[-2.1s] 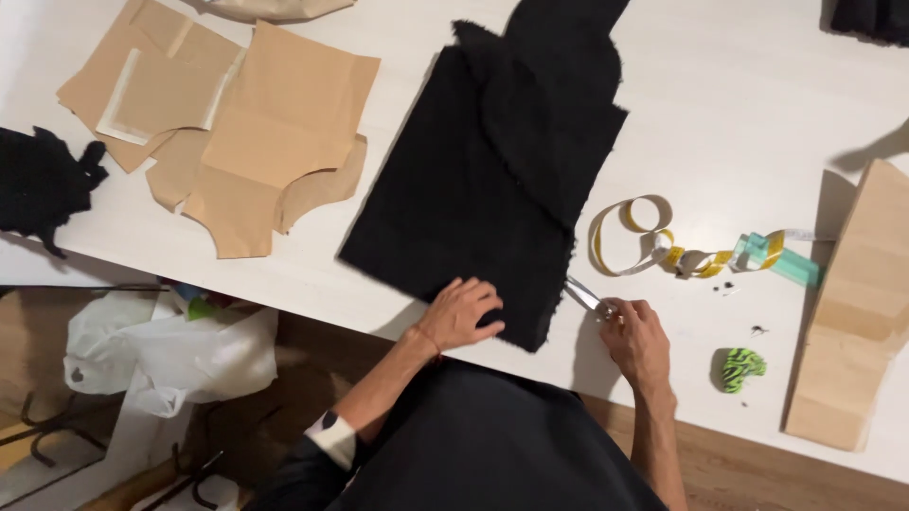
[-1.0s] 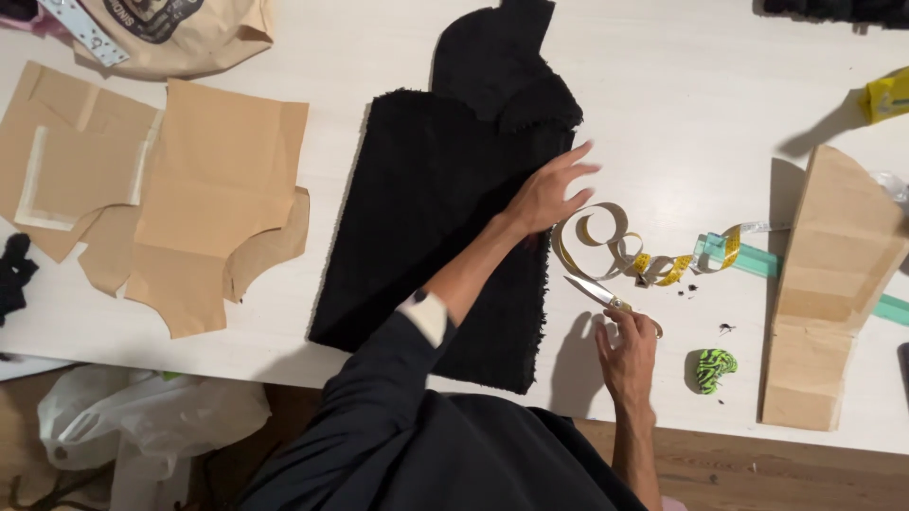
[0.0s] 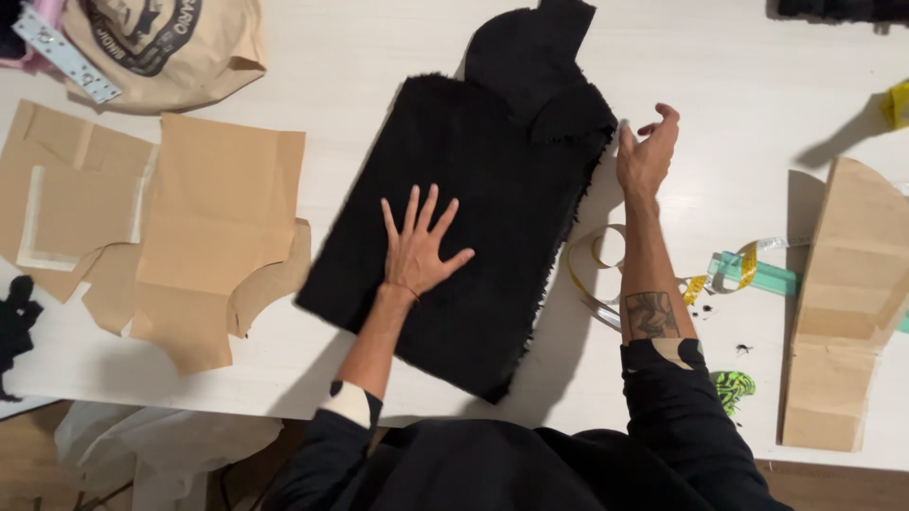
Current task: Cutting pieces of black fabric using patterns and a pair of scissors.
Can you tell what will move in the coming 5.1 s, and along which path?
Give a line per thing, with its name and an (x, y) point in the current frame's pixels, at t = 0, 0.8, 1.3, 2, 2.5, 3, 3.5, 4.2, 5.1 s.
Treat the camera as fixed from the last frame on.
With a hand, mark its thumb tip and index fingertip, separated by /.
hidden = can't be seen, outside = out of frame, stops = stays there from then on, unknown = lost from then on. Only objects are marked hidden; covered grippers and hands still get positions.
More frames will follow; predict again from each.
large black fabric piece: (454, 227) (471, 101) (474, 98) (469, 82) (447, 91) (456, 94) (454, 98) (456, 100) (448, 87)
gold-handled scissors: (611, 315) (611, 315) (611, 315) (609, 335) (593, 337) (572, 280) (583, 233) (588, 207) (623, 295)
small black fabric scrap: (574, 116) (636, 170) (634, 189) (650, 218) (650, 218) (650, 218) (650, 218) (650, 218) (637, 215)
rounded black fabric scrap: (525, 54) (666, 90) (666, 130) stops
left hand: (472, 251)/(453, 198) (469, 122)/(476, 80) (480, 178)/(462, 119) (549, 225)/(561, 198) (570, 205)/(575, 193) (568, 216)/(571, 205) (574, 216)/(576, 205) (571, 219)/(572, 211) (591, 199)/(610, 180)
right hand: (618, 129)/(653, 109) (654, 188)/(670, 167) (633, 189)/(643, 177) (616, 368)/(625, 343) (600, 370)/(618, 345) (590, 291)/(550, 311) (580, 253)/(569, 283) (589, 224)/(573, 253) (645, 313)/(598, 328)

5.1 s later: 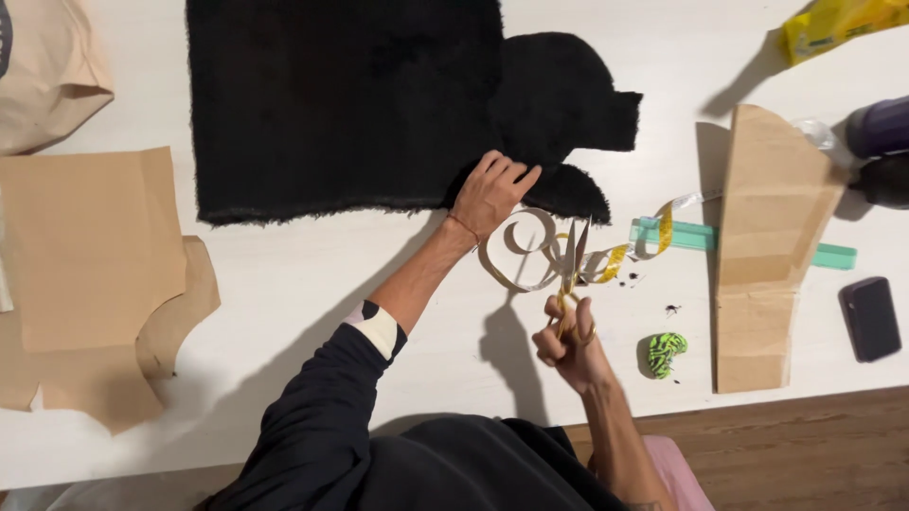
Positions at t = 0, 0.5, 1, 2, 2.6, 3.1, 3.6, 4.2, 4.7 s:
large black fabric piece: (347, 97) (359, 131) (359, 131) (359, 131) (386, 115) (380, 115) (373, 116) (377, 110) (367, 106)
gold-handled scissors: (568, 284) (545, 309) (518, 293) (538, 294) (554, 246) (530, 222) (534, 209) (540, 197) (535, 189)
small black fabric scrap: (568, 192) (462, 219) outside hidden hidden hidden hidden hidden hidden
left hand: (521, 185)/(534, 162) (431, 217)/(425, 198) outside (194, 228)/(184, 221) (519, 214)/(521, 198) (514, 213)/(514, 199) (517, 211)/(517, 198) (515, 210)/(516, 203) (531, 215)/(533, 182)
right hand: (594, 293)/(555, 316) (573, 324)/(536, 340) (536, 313)/(512, 327) (556, 306)/(522, 330) (574, 246)/(542, 279) (537, 233)/(517, 257) (537, 220)/(527, 255) (541, 200)/(531, 235) (538, 184)/(532, 221)

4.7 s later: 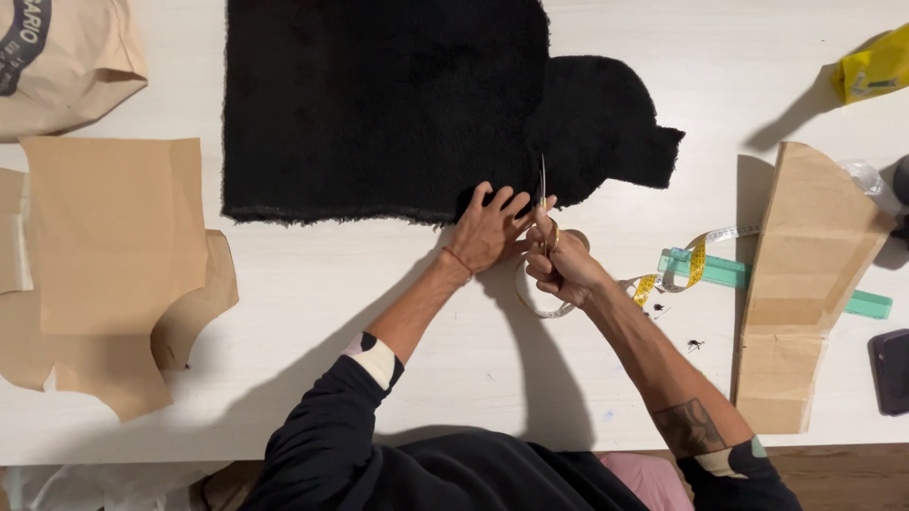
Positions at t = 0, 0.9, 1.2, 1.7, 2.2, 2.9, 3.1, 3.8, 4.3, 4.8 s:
gold-handled scissors: (543, 210) (549, 166) (550, 155) (555, 133) (559, 106) (597, 81) (688, 129) (742, 156) (523, 288) (178, 434)
rounded black fabric scrap: (605, 125) (605, 125) (605, 125) (605, 125) (605, 125) (605, 125) (601, 121) (614, 111) (472, 254) (78, 406)
left hand: (536, 235)/(543, 201) (532, 229)/(530, 208) (535, 240)/(516, 223) (544, 244)/(516, 227) (543, 243)/(530, 215) (542, 238)/(543, 197) (547, 195)/(544, 166) (591, 76)/(582, 60) (452, 334)/(424, 303) (73, 462)/(37, 471)
right hand: (545, 206)/(535, 243) (547, 168)/(538, 205) (545, 157)/(540, 195) (551, 134)/(547, 173) (555, 106)/(551, 148) (607, 85)/(575, 125) (632, 146)/(638, 151) (673, 162)/(713, 155) (468, 305)/(496, 270) (238, 433)/(253, 415)

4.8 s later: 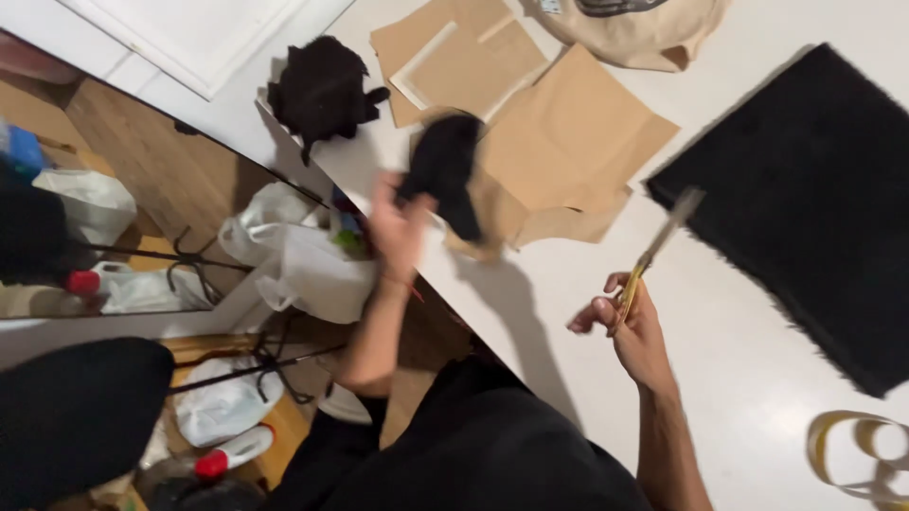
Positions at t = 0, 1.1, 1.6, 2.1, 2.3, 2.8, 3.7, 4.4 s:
large black fabric piece: (810, 206) (810, 206) (823, 237) (822, 350) (830, 355) (782, 273) (811, 328) (823, 311)
gold-handled scissors: (642, 265) outside outside stops
yellow and white measuring tape: (864, 454) (864, 454) outside outside outside stops
left hand: (429, 202)/(412, 184) (630, 203)/(654, 185) (674, 253)/(691, 241) (768, 467)/(756, 451) (799, 445)/(783, 448) (636, 182)/(631, 169) (722, 349)/(725, 317) (650, 299)/(659, 274)
right hand: (602, 300)/(609, 298) outside (826, 431)/(891, 406) (908, 472)/outside outside (777, 457)/(817, 447) (749, 379)/(788, 367) (785, 352)/(817, 344)

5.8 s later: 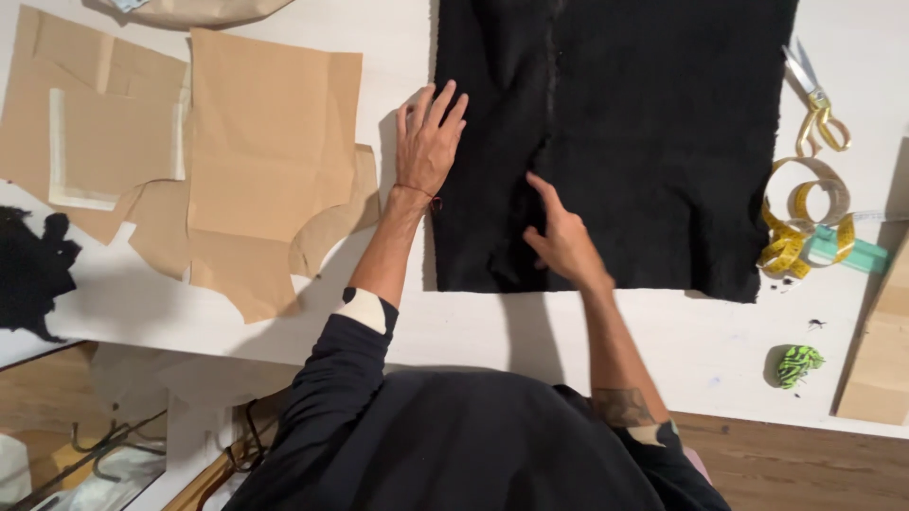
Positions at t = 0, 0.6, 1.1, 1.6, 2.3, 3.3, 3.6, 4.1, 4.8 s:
large black fabric piece: (611, 142) (594, 158) (597, 167) (602, 150) (600, 141) (618, 144) (606, 149) (611, 144) (600, 107)
left hand: (463, 123)/(463, 97) (450, 273)/(440, 260) (437, 284)/(428, 271) (426, 282)/(422, 276) (457, 18)/(444, 26) (453, 230)/(438, 229) (421, 232)/(410, 236) (481, 300)/(471, 275) (434, 280)/(440, 266)
right hand: (529, 230)/(538, 169) (528, 258)/(542, 237) (523, 276)/(551, 240) (515, 277)/(547, 245) (530, 256)/(553, 254) (547, 260)/(551, 266) (545, 264)/(554, 268) (555, 146)/(559, 144) (449, 8)/outside

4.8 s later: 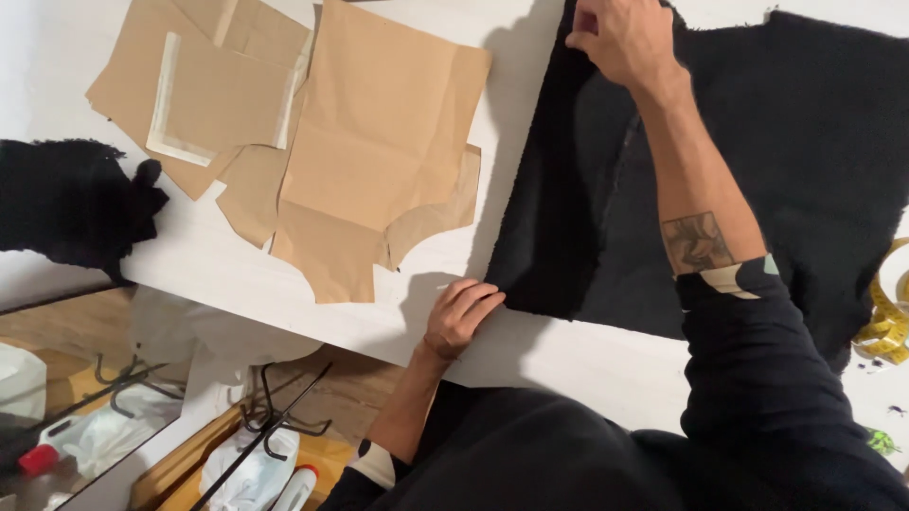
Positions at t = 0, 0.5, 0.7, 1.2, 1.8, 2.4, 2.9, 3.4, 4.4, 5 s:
large black fabric piece: (703, 177) (711, 190) (706, 192) (717, 209) (705, 221) (700, 223) (706, 218) (704, 212) (705, 224) (705, 224)
left hand: (490, 305)/(499, 293) (496, 296)/(490, 289) (538, 292)/(537, 259) (560, 293)/(575, 249) (530, 305)/(527, 299) (508, 252)/(496, 247) (542, 288)/(546, 246) (548, 226)/(568, 194) (587, 168)/(603, 116) (566, 283)/(566, 264)
right hand: (567, 41)/(582, 31) (558, 40)/(559, 19) (597, 40)/(595, 17) (582, 109)/(600, 70) (559, 284)/(569, 289) (553, 299)/(569, 299) (560, 289)/(587, 285) (538, 285)/(556, 251) (500, 359)/(506, 298) (870, 493)/(908, 508)

